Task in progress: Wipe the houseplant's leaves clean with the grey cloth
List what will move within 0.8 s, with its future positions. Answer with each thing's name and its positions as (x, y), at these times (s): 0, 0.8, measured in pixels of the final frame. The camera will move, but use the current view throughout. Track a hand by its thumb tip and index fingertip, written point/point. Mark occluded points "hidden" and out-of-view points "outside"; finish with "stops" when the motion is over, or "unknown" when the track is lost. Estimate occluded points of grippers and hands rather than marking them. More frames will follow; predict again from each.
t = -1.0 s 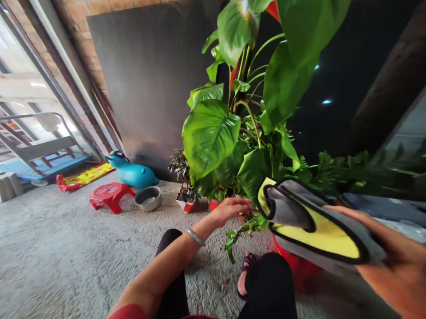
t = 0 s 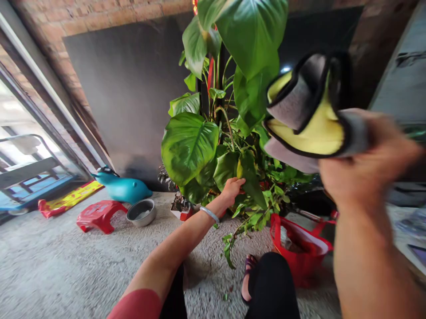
grey and yellow cloth: (270, 159) (256, 175)

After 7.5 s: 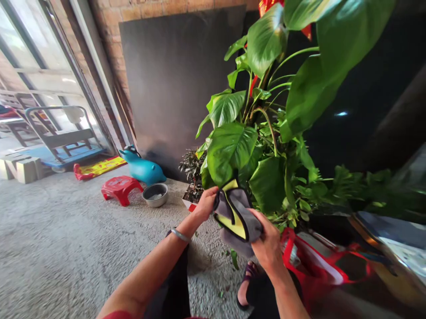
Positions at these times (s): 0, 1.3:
grey and yellow cloth: (236, 217) (343, 245)
left hand: (229, 196)/(226, 196) (278, 203)/(271, 199)
right hand: (249, 224)/(243, 211) (352, 249)/(359, 241)

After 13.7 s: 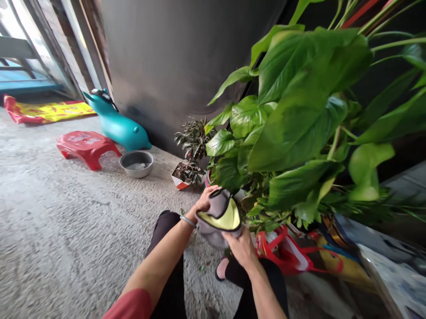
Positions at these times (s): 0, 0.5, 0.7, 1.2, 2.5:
grey and yellow cloth: (219, 218) (246, 261) (249, 284) (256, 285) outside
left hand: (225, 188)/(221, 194) (231, 227)/(228, 214) (254, 298)/(252, 233) (267, 267)/(256, 234) (406, 240)/outside
right hand: (224, 228)/(230, 227) (258, 247)/(251, 247) (247, 269)/(242, 268) (283, 242)/(269, 238) (316, 228)/(299, 217)

